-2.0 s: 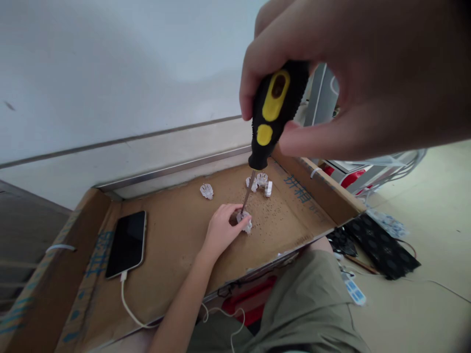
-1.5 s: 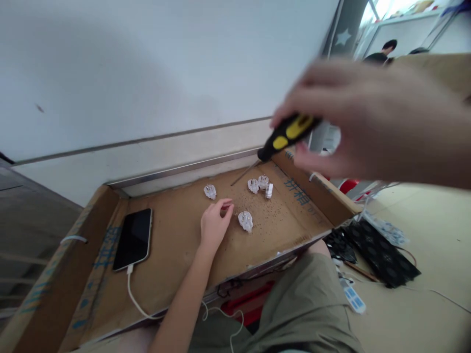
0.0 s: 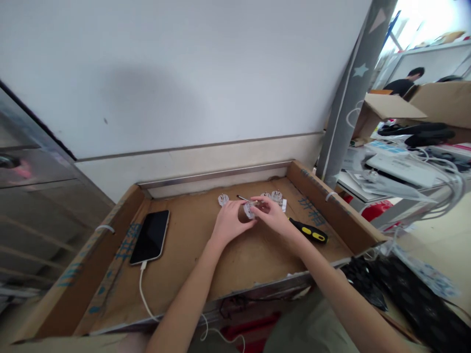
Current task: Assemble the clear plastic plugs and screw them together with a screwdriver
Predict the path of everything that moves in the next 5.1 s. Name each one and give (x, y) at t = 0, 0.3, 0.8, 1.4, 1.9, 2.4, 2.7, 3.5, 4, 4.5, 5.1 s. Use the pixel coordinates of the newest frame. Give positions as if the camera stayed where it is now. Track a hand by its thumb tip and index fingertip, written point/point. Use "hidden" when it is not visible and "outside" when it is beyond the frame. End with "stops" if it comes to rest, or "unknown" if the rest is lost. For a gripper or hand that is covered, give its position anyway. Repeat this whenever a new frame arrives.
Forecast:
black and yellow screwdriver: (293, 224) (293, 224) (293, 224) (293, 224) (293, 224) (293, 224) (293, 224) (289, 200) (321, 182) (315, 196) (306, 190)
white plastic plug body: (249, 210) (253, 215) (258, 228) (258, 228) (258, 228) (258, 228) (258, 228) hidden hidden hidden hidden
clear plastic plug cover: (252, 207) (261, 200) (259, 203) (256, 206) (255, 205) (252, 209) (251, 206) (265, 231) stops
left hand: (255, 218)/(248, 202) (260, 227)/(251, 210) (248, 213)/(247, 208) (244, 212)/(244, 209) (239, 212)/(240, 210) (252, 216)/(252, 213) (251, 214)/(252, 213) (265, 234)/(267, 232) stops
right hand: (253, 204)/(252, 198) (257, 198)/(256, 193) (255, 205)/(253, 201) (253, 207)/(251, 201) (260, 201)/(258, 198) (256, 203)/(255, 199) (265, 227)/(265, 220) (316, 212)/(314, 194) (328, 142)/(332, 162) (324, 152)/(326, 176) (318, 146)/(320, 170)

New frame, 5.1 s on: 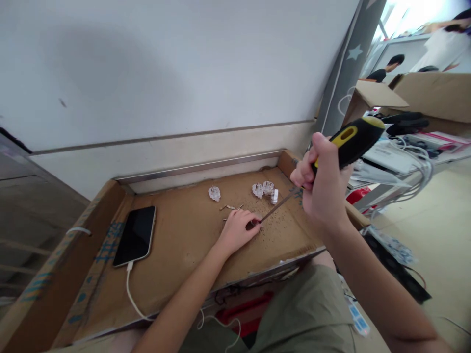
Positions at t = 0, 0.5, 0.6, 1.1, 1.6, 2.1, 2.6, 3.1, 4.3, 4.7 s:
black and yellow screwdriver: (306, 183) (306, 179) (309, 177) (312, 177) (311, 176) (304, 176) (283, 180) (286, 171) (293, 167) (291, 168)
left hand: (260, 225)/(261, 224) (261, 225)/(261, 225) (261, 225)/(260, 225) (261, 226)/(260, 225) (261, 226)/(261, 225) (262, 226)/(261, 224) (262, 226)/(261, 225) (262, 225)/(261, 225) (262, 225)/(262, 222) (245, 196)/(248, 192)
right hand: (317, 135)/(317, 161) (312, 128)/(314, 155) (314, 126)/(315, 154) (316, 127)/(319, 154) (315, 127)/(318, 153) (297, 131)/(306, 163) (269, 148)/(274, 160) (270, 138)/(276, 144) (288, 139)/(295, 114) (279, 134)/(303, 128)

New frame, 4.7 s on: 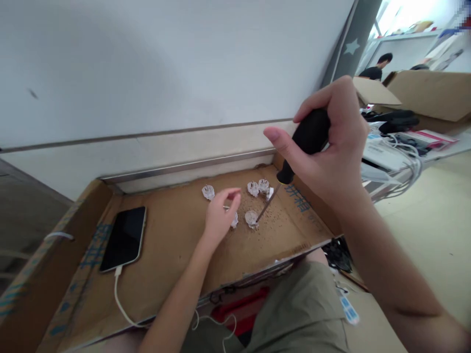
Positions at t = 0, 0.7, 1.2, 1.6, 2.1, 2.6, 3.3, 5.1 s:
black and yellow screwdriver: (286, 175) (297, 181) (286, 182) (277, 175) (266, 177) (274, 182) (278, 174) (288, 184)
left hand: (240, 197)/(242, 192) (254, 228)/(252, 226) (253, 227)/(252, 226) (256, 226)/(252, 225) (258, 226)/(253, 227) (258, 226)/(254, 226) stops
right hand: (273, 134)/(298, 128) (321, 109)/(319, 136) (293, 121)/(298, 134) (269, 127)/(298, 139) (270, 163)/(253, 124) (288, 146)/(276, 124) (285, 155)/(274, 133) (302, 174)/(277, 159)

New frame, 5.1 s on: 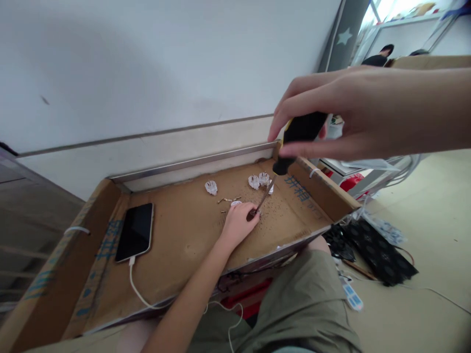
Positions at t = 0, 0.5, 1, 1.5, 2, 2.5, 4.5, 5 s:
black and yellow screwdriver: (281, 166) (281, 167) (284, 165) (288, 164) (291, 166) (297, 167) (289, 165) (288, 166)

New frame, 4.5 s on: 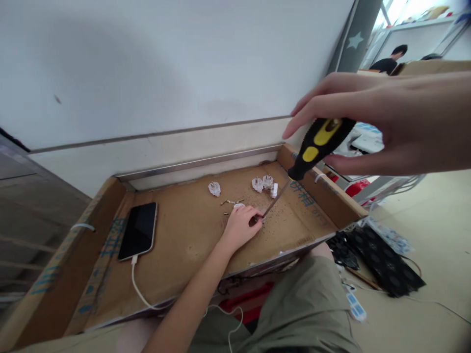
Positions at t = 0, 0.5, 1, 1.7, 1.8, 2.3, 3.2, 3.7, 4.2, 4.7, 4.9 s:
black and yellow screwdriver: (297, 171) (297, 172) (296, 172) (290, 160) (284, 164) (276, 210) stops
left hand: (260, 220)/(263, 219) (262, 221)/(263, 219) (262, 221)/(263, 220) (235, 202)/(235, 202) (230, 202)/(231, 202) (232, 205)/(232, 202) (235, 205)/(235, 206) (265, 217)/(265, 216) stops
right hand: (316, 164)/(305, 123) (319, 167)/(291, 140) (315, 177)/(304, 154) (316, 164)/(308, 136) (306, 177)/(304, 154) (283, 218)/(289, 218) (278, 212)/(282, 211) stops

